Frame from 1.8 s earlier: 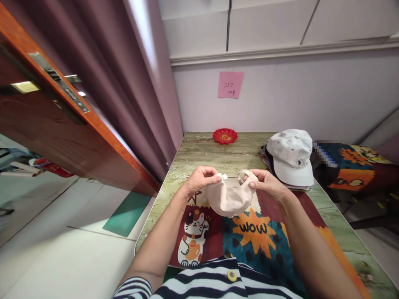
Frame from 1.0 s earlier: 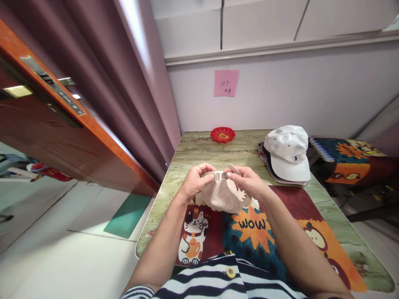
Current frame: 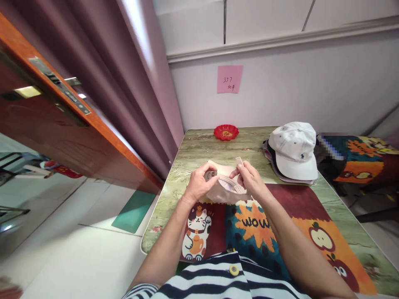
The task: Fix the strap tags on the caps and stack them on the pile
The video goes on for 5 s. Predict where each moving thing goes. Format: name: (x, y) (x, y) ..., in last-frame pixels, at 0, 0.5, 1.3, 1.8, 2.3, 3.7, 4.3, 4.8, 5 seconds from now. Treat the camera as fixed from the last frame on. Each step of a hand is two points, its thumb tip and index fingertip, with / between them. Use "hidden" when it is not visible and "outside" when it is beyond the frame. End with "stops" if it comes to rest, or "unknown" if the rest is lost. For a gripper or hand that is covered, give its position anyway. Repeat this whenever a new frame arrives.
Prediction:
beige baseball cap: (224, 184) (221, 185) (219, 188) (219, 188) stops
left hand: (218, 177)/(217, 173) (211, 180)/(212, 177) (213, 177)/(212, 175) (213, 177)/(212, 175) (216, 181)/(215, 179) (216, 181)/(215, 177) (207, 179)/(208, 175) (221, 189)/(221, 185) (217, 189)/(218, 185)
right hand: (237, 164)/(238, 172) (224, 172)/(227, 182) (219, 176)/(225, 183) (218, 179)/(223, 185) (218, 182)/(222, 187) (216, 185)/(218, 180) (223, 194)/(224, 190) (222, 187)/(224, 191) (223, 187)/(224, 191)

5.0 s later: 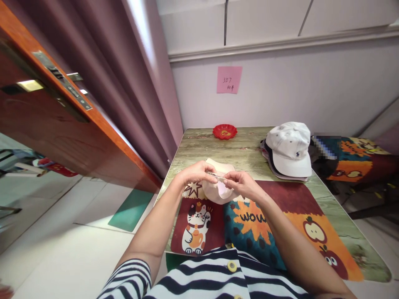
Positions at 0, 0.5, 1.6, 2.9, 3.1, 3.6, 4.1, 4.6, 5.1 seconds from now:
beige baseball cap: (219, 185) (222, 183) (221, 188) (226, 200) (225, 205) (226, 190) (226, 186) stops
left hand: (217, 183)/(217, 180) (209, 181)/(211, 172) unknown
right hand: (222, 181)/(223, 185) (237, 174)/(232, 177) (242, 167)/(234, 167) (251, 177)/(236, 174) (248, 181)/(235, 177) (253, 169)/(235, 167) (246, 168)/(237, 166) stops

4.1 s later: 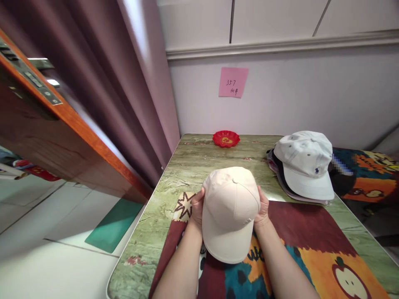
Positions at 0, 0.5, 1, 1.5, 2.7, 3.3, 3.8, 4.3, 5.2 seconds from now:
beige baseball cap: (230, 210) (232, 213) (232, 212) (233, 209) (230, 215) (234, 220) (217, 206) (235, 189) (251, 134)
left hand: (205, 188)/(220, 183) (203, 184)/(220, 181) (206, 185)/(218, 179) (202, 181)/(215, 177) (200, 192)/(206, 191) (192, 192)/(221, 185) (186, 183)/(205, 176) (208, 181)/(216, 178) (215, 179)/(222, 176)
right hand: (255, 187)/(243, 183) (253, 185)/(243, 181) (256, 184)/(245, 180) (268, 185)/(246, 178) unknown

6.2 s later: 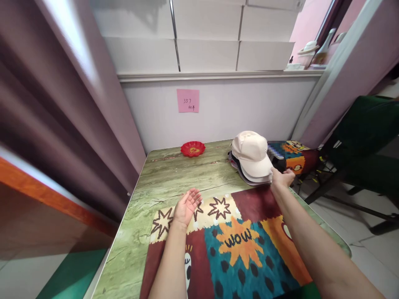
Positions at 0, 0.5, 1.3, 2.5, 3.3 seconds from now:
left hand: (190, 192)/(194, 189) (202, 194)/(200, 193) (199, 196)/(198, 194) (203, 200)/(203, 200) (206, 204)/(208, 203)
right hand: (271, 166)/(285, 166) (244, 163)/(263, 156) (244, 164)/(263, 159) (245, 165)/(261, 162) (249, 164)/(267, 155)

